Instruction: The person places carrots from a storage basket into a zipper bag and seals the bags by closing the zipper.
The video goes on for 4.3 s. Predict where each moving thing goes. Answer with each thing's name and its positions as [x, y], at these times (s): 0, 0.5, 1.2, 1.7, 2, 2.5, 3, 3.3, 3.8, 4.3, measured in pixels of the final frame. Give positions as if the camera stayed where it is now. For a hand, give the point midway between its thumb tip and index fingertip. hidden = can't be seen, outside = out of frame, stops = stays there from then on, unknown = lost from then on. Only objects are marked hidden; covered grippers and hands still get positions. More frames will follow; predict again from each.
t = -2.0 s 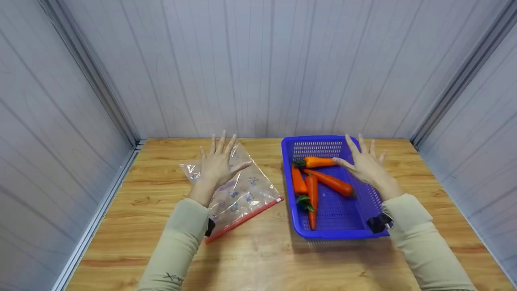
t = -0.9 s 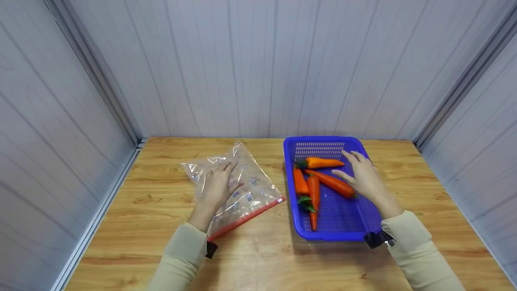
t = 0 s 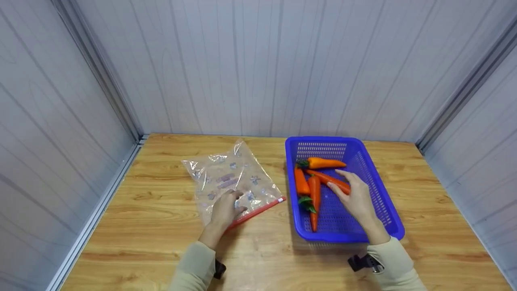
clear zipper bag with red zip: [233, 187] [233, 187] [232, 187] [235, 191] [233, 197] [230, 207] [239, 204] [246, 202] [253, 200] [256, 199]
left hand: [242, 200] [243, 211] [243, 214] [249, 211] [250, 211] [248, 212] [261, 205] [266, 200] [260, 190] [260, 186]
right hand: [329, 176] [324, 183] [315, 196] [307, 198] [298, 199] [287, 202] [276, 205] [282, 202] [295, 199] [300, 197]

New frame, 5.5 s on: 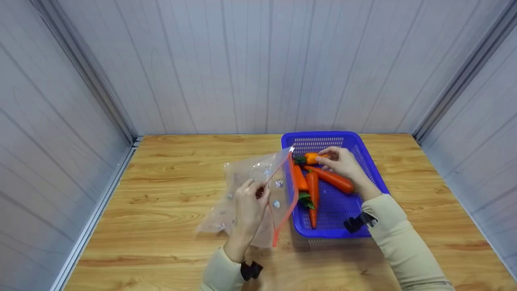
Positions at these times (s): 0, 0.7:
right hand: [315, 156] [332, 159]

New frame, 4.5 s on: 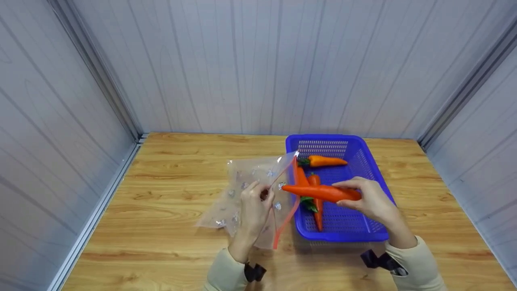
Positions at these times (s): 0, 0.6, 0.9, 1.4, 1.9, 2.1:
carrot with short stem: [324, 193] [308, 191] [304, 189] [289, 191] [240, 200] [240, 200]
right hand: [332, 194] [311, 190] [302, 187] [288, 184] [280, 182] [286, 177]

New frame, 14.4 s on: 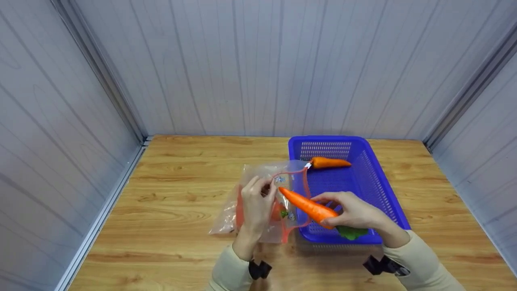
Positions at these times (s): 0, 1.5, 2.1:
carrot with leafy green top: [314, 210] [272, 193] [247, 180]
right hand: [313, 211] [271, 198] [285, 188]

